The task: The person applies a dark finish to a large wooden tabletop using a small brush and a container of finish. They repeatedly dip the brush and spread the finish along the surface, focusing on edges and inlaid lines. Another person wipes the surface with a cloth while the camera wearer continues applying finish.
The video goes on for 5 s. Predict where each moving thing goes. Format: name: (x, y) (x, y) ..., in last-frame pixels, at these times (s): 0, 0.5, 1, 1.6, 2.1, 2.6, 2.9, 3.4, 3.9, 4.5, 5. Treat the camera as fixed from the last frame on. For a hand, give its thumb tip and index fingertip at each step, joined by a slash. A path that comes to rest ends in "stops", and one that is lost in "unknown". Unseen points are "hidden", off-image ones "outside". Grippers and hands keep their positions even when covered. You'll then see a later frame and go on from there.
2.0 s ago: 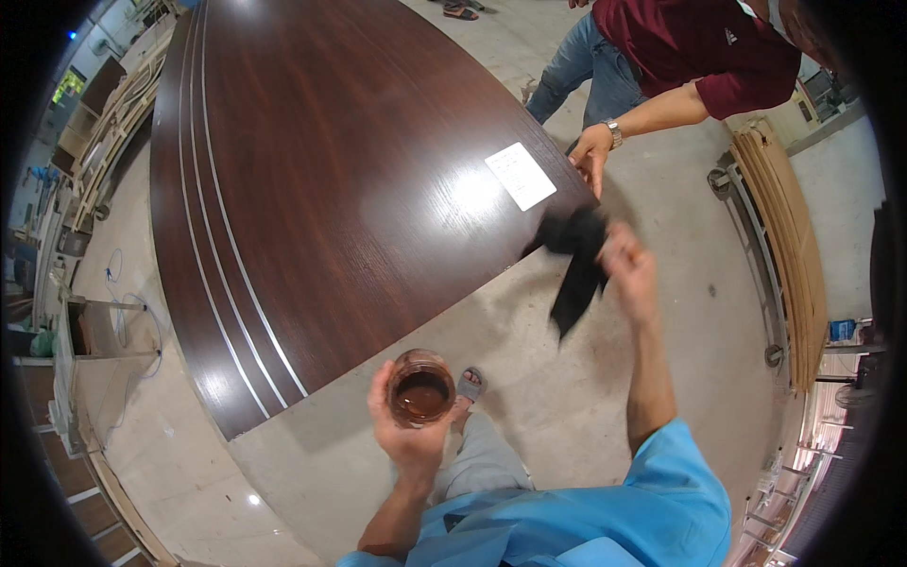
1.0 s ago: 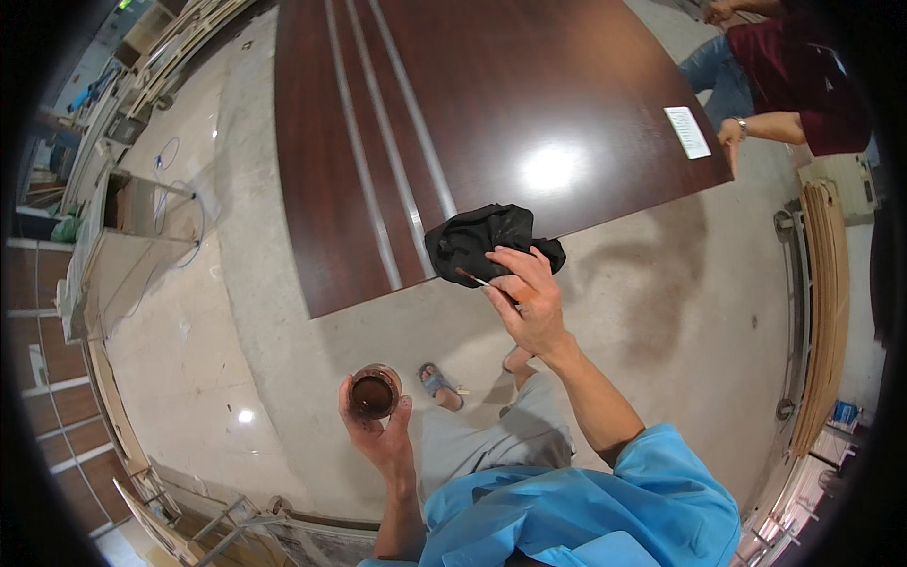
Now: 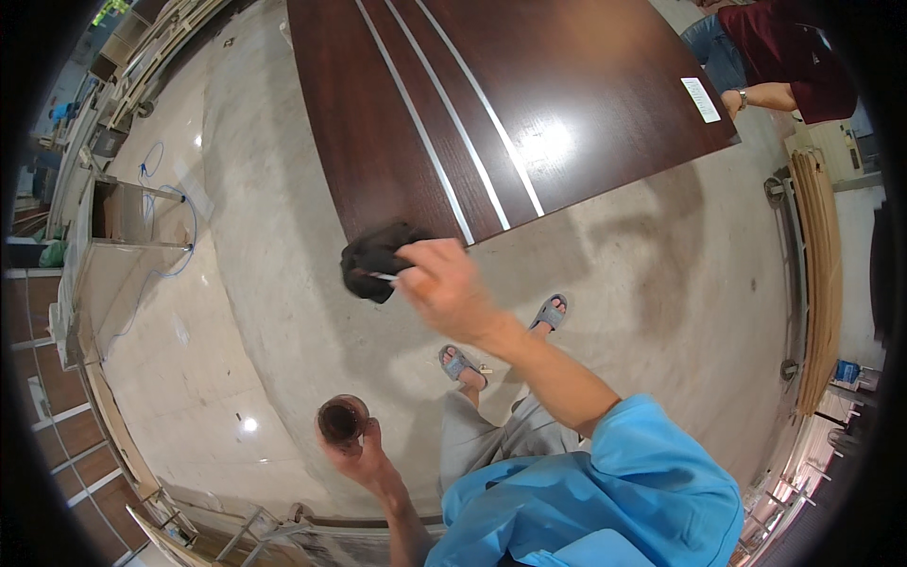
small glass jar of dark finish: (343, 421) (465, 353) (714, 203) (744, 160) (740, 160) (735, 165) (739, 173) (742, 171) (739, 175) (744, 173) (730, 182)
black wiping cloth: (380, 259) (704, 180) (758, 241) (727, 175) (725, 180) (718, 173) (724, 176) (722, 171) (720, 172) (719, 172) (735, 153)
small thin brush: (380, 275) (732, 186) (768, 213) (723, 156) (719, 153) (714, 157) (719, 153) (719, 152) (718, 151) (715, 152) (736, 159)
left hand: (371, 421)/(324, 409) (491, 364)/(430, 343) (719, 229)/(706, 171) (757, 184)/(725, 125) (750, 187)/(724, 128) (745, 193)/(719, 134) (746, 200)/(727, 140) (746, 171)/(724, 169) (734, 152)/(719, 179) (734, 144)/(729, 175) (723, 140)/(699, 185)
right hand: (403, 284)/(409, 275) (724, 191)/(720, 195) (767, 218)/(760, 221) (727, 164)/(722, 167) (723, 160)/(719, 162) (718, 165)/(715, 166) (724, 164)/(723, 162) (724, 163)/(722, 161) (721, 161)/(721, 160) (720, 161)/(718, 160) (738, 156)/(735, 157)

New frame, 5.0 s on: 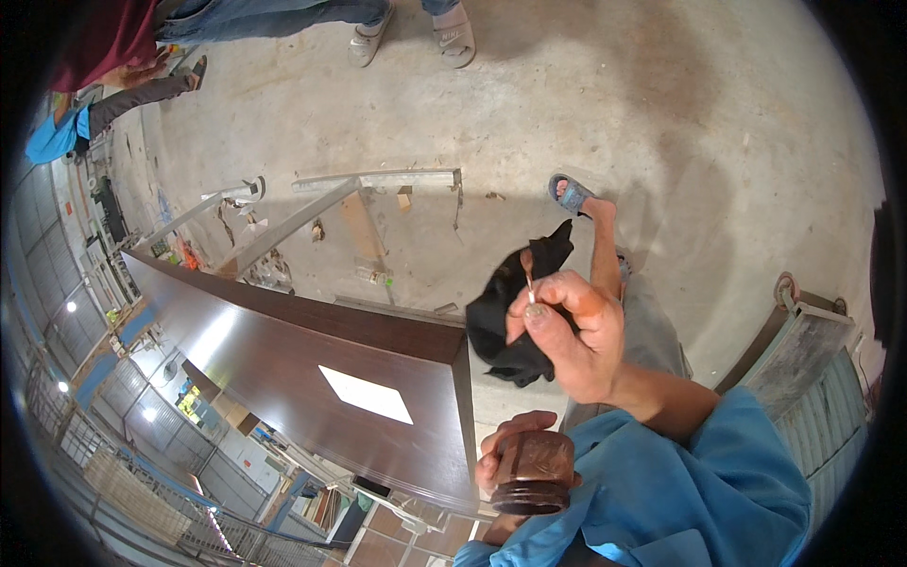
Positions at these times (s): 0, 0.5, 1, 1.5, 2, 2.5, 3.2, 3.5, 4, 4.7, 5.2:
small glass jar of dark finish: (533, 472) (536, 490) (528, 516) (391, 562) (480, 535) (579, 539) (445, 539) (347, 502) (334, 489) (402, 550) outside
black wiping cloth: (510, 305) (542, 212) outside hidden (200, 289) (180, 334) (245, 358) (218, 414) (242, 496) stops
small thin brush: (530, 281) (578, 208) (645, 204) (201, 366) (103, 402) hidden hidden hidden hidden hidden hidden
left hand: (462, 450)/(532, 413) (465, 474)/(533, 439) (584, 504)/(465, 512) outside/(364, 549) (474, 528)/(482, 541) (567, 531)/(579, 542) (436, 530)/(446, 541) (339, 493)/(342, 504) (330, 484)/(330, 490) (407, 549)/(396, 550) outside/(410, 556)
right hand: (519, 318)/(520, 314) (585, 224)/(587, 217) (669, 237)/(669, 231) unknown

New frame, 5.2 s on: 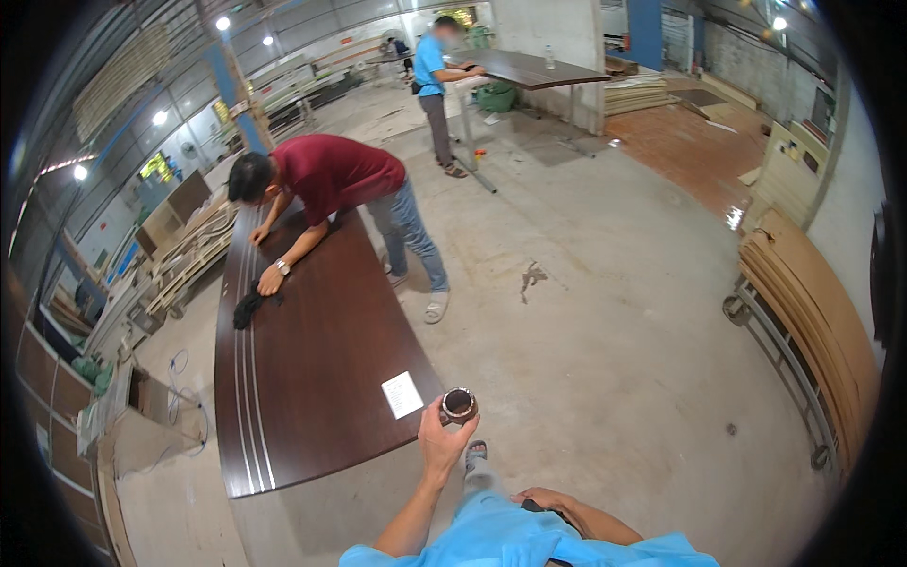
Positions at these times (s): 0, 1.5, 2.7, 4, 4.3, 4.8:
small glass jar of dark finish: (458, 407) (675, 193) (712, 140) (787, 153) (805, 177) (805, 173)
left hand: (478, 418)/(447, 398) (684, 200)/(673, 192) (717, 142)/(708, 137) (739, 176)/(736, 180) (747, 177)/(746, 182) (740, 176)/(737, 181)
right hand: (508, 499)/(510, 507) (699, 247)/(699, 250) (723, 146)/(720, 144) (785, 154)/(789, 154) (803, 173)/(806, 177) (800, 167)/(806, 173)

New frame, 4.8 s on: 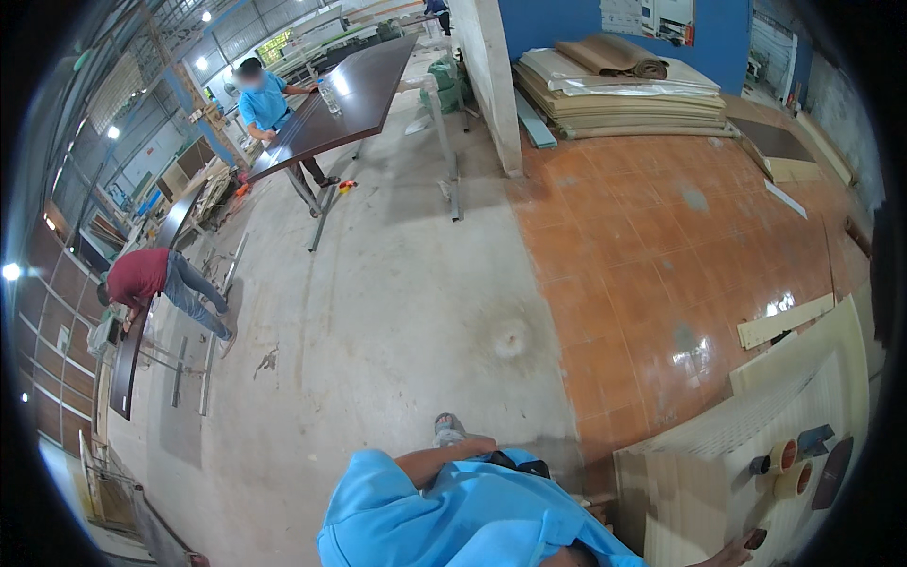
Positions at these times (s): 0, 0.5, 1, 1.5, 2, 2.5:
left hand: (501, 454)/(496, 453) (417, 412)/(413, 413) (320, 374)/(325, 381) (274, 319)/(278, 322) (235, 288)/(237, 290) (211, 262)/(214, 264)
right hand: (762, 519)/(764, 533) (568, 434)/(582, 441) (423, 314)/(428, 318) (330, 275)/(339, 276) (292, 251)/(299, 256) (238, 224)/(242, 226)

